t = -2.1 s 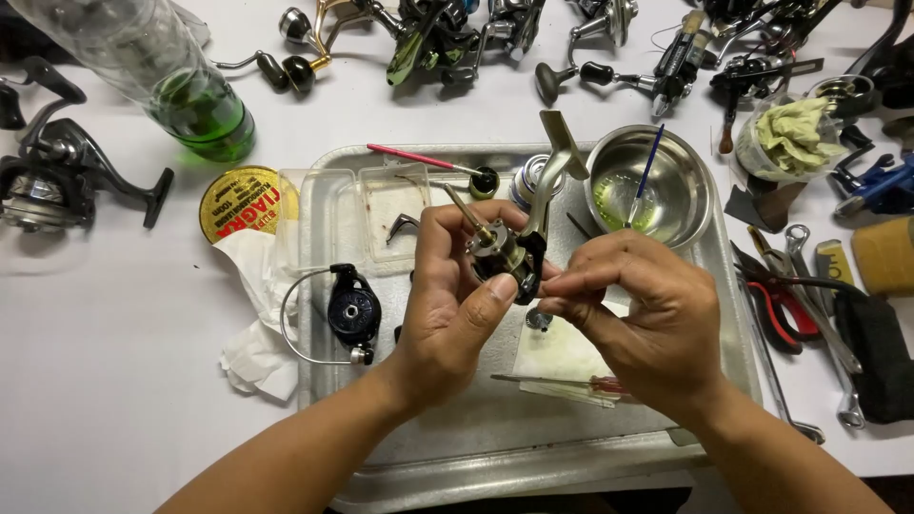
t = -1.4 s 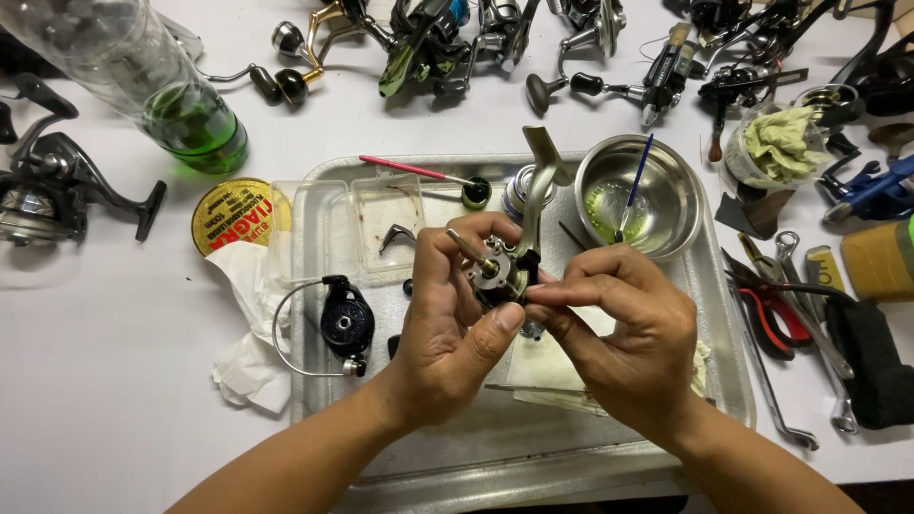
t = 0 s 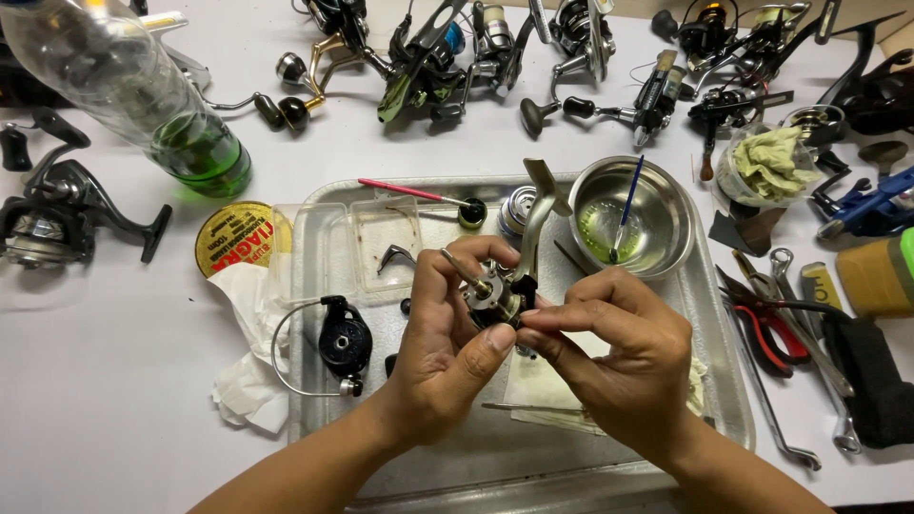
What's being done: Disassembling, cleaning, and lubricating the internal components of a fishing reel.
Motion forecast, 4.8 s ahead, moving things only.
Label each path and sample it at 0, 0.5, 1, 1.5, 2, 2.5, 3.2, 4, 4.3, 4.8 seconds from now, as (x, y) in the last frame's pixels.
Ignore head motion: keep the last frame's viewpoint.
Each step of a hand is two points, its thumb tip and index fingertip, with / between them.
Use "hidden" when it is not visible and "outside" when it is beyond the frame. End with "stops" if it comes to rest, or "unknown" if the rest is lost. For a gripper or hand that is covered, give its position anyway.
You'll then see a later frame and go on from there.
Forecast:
long thin screwdriver: (567, 254) (567, 254) (567, 254) (567, 254) (567, 254) (567, 254) (628, 323) (676, 403) (661, 398) (661, 397)
left hand: (502, 330)/(485, 283) (499, 315)/(488, 265) (491, 305)/(485, 255) (489, 307)/(484, 256) (492, 310)/(486, 257) (492, 321)/(477, 272) (496, 322)/(480, 278) (504, 326)/(482, 286) stops
right hand: (520, 330)/(530, 311) (533, 345)/(547, 297) (736, 309)/(696, 286) (674, 406)/(670, 381) (667, 408)/(665, 391) (668, 374)/(665, 363) (651, 354)/(652, 338) (725, 425)/(731, 405) (714, 411)/(714, 399) (719, 412)/(716, 391)

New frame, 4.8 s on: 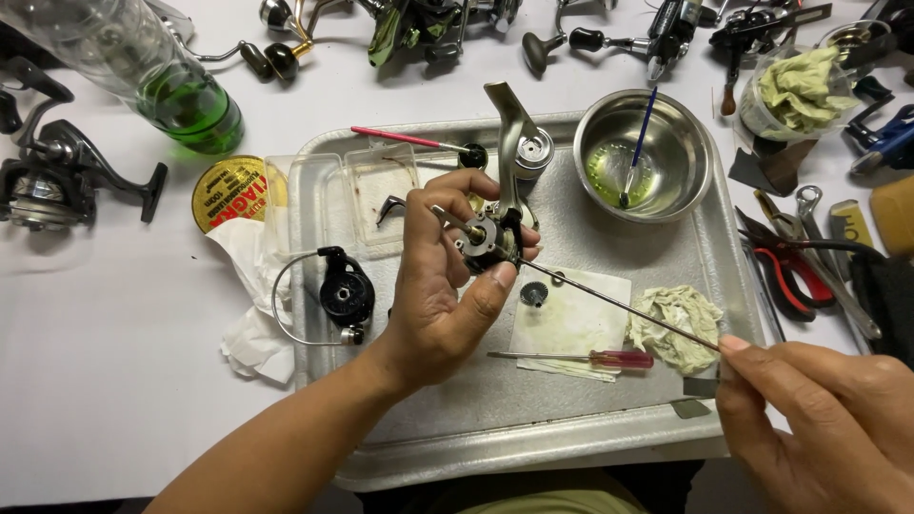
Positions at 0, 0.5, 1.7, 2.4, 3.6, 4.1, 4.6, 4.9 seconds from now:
open fishing reel body: (494, 236) (493, 234) (473, 219) (475, 220) (482, 226) (495, 235) stops
long thin screwdriver: (664, 326) (670, 332) (631, 280) (631, 277) (725, 264) (697, 279) (689, 283) (687, 285)
left hand: (502, 266)/(477, 225) (503, 265)/(481, 222) (489, 249)/(458, 210) (490, 249)/(462, 207) (483, 239)/(473, 198) (479, 229)/(482, 201) stops
right hand: (732, 351)/(729, 329) (741, 360)/(736, 345) (674, 279)/(671, 276) (671, 274)/(670, 275) (812, 286)/(813, 266) (780, 315)/(779, 276) (756, 317)/(764, 277) (759, 317)/(765, 279)

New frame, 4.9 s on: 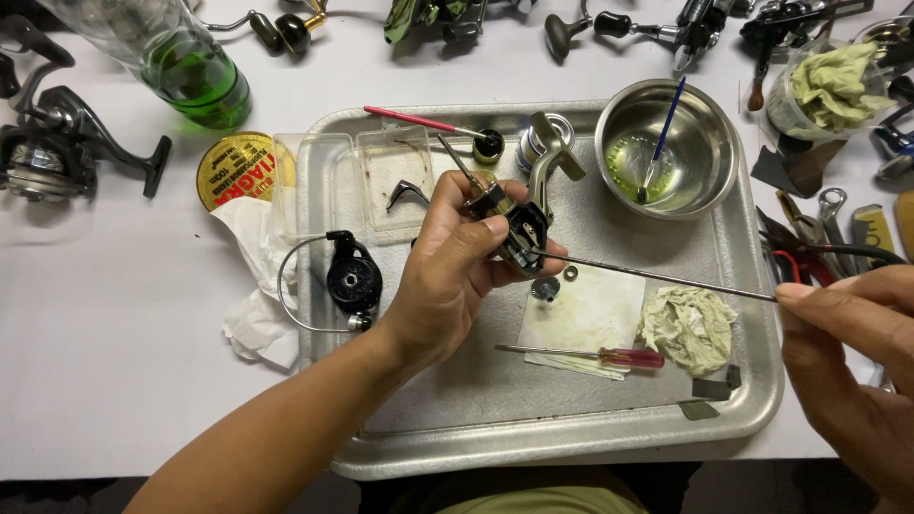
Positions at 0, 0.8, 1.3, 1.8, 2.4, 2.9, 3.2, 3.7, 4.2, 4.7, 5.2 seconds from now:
left hand: (503, 219)/(504, 194) (513, 237)/(511, 193) (515, 240)/(512, 197) (519, 243)/(511, 201) (511, 232)/(511, 197) (513, 235)/(514, 199) (517, 238)/(515, 204) (517, 240)/(516, 204) (523, 247)/(519, 204) (521, 242)/(515, 207) (517, 239)/(510, 205)
right hand: (787, 323)/(797, 284) (799, 316)/(798, 286) (800, 319)/(802, 287) (795, 320)/(800, 284) (806, 319)/(808, 288) (803, 321)/(805, 286) (802, 326)/(804, 288) (793, 333)/(796, 291) (774, 313)/(785, 282) (779, 305)/(793, 279) (813, 318)/(808, 285)

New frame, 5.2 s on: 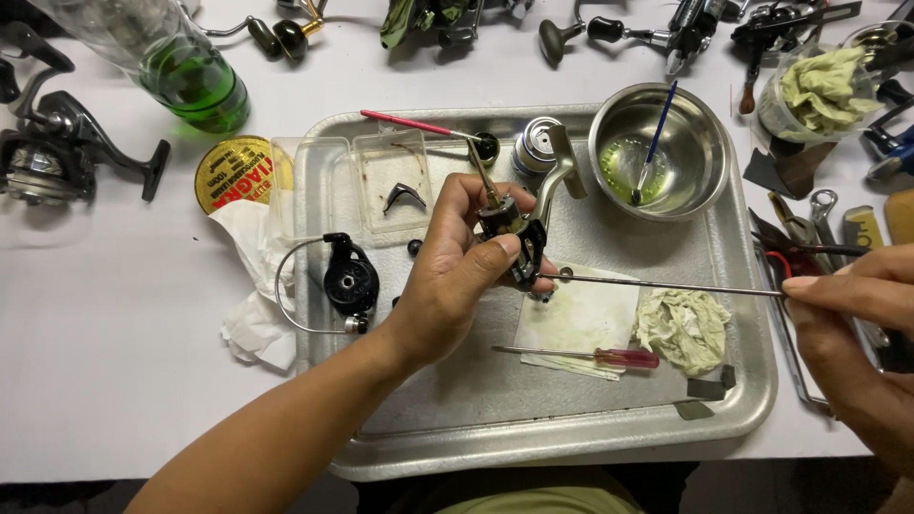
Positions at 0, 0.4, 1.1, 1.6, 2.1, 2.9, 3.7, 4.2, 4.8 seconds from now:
open fishing reel body: (517, 231) (519, 233) (518, 232) (518, 227) (520, 225) (520, 206) (509, 198) stops
long thin screwdriver: (718, 290) (716, 289) (709, 284) (718, 295) (707, 291) (691, 286) (684, 287) (681, 292) (666, 301)
left hand: (512, 240)/(506, 207) (512, 240)/(507, 208) (513, 241)/(509, 209) (529, 248)/(518, 208) (532, 250)/(517, 214) (526, 238)/(509, 205) (515, 226)/(529, 183) (515, 226)/(530, 184) (522, 230)/(537, 184)
right hand: (804, 317)/(798, 285) (800, 314)/(798, 281) (779, 304)/(784, 274) (790, 330)/(791, 295) (773, 320)/(770, 282) (745, 293)/(749, 287) (712, 314)/(749, 290) (723, 306)/(739, 301) (694, 334)/(705, 305)

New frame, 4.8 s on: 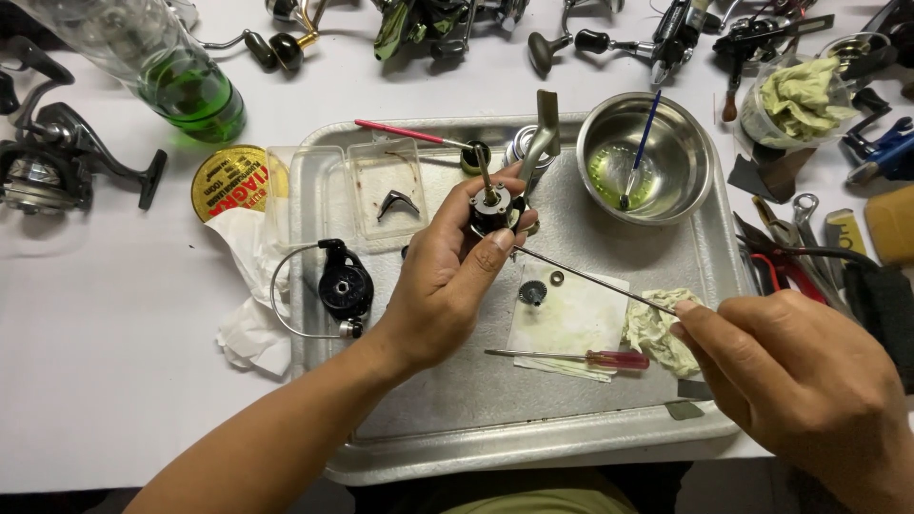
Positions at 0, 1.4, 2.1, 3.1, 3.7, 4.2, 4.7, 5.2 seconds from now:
open fishing reel body: (501, 204) (518, 223) (476, 205) (408, 177) (335, 179) (340, 176) (347, 176) (360, 174)
long thin screwdriver: (647, 301) (618, 318) (582, 354) (573, 392) stops
pink-handled brush: (413, 134) (413, 134) (413, 134) (413, 134) (413, 134) (428, 125) (443, 115) (459, 105)
left hand: (509, 234)/(523, 190) (520, 254)/(534, 186) (478, 231)/(491, 178) (394, 195)/(401, 153) (323, 209)/(313, 162) (329, 209)/(326, 159) (338, 206)/(328, 155) (344, 203)/(344, 154)
right hand: (678, 335)/(687, 305) (649, 351)/(630, 323) (627, 367)/(609, 351) (602, 364)/(607, 344) (464, 139)/(460, 129) (376, 121)/(386, 100) (382, 91)/(382, 87) (447, 109)/(436, 80)

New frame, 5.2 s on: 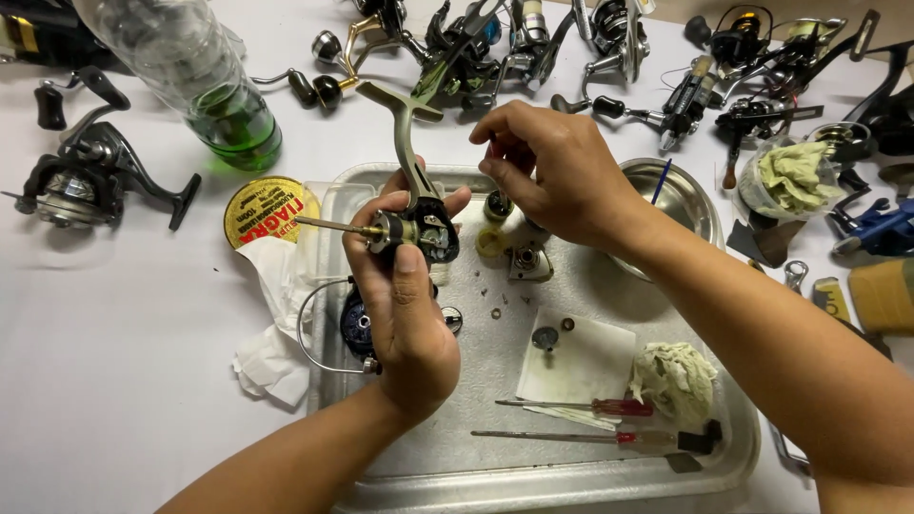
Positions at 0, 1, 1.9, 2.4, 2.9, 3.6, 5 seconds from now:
open fishing reel body: (423, 227) (432, 230) (528, 266) (559, 299) (567, 309) (574, 312) (579, 312)
pink-handled brush: (498, 160) (531, 173) (745, 246) (717, 311) (708, 342) (686, 361) (682, 392)
left hand: (408, 254)/(408, 207) (419, 249)/(421, 206) (505, 258)/(538, 242) (539, 277)/(566, 264) (555, 288)/(578, 278) (563, 296)/(584, 285) (568, 298)/(583, 282)
right hand: (486, 162)/(480, 136) (518, 177)/(523, 168) (794, 228)/(758, 229) (698, 315)/(722, 303) (677, 346)/(704, 334) (654, 366)/(682, 354) (646, 379)/(668, 377)

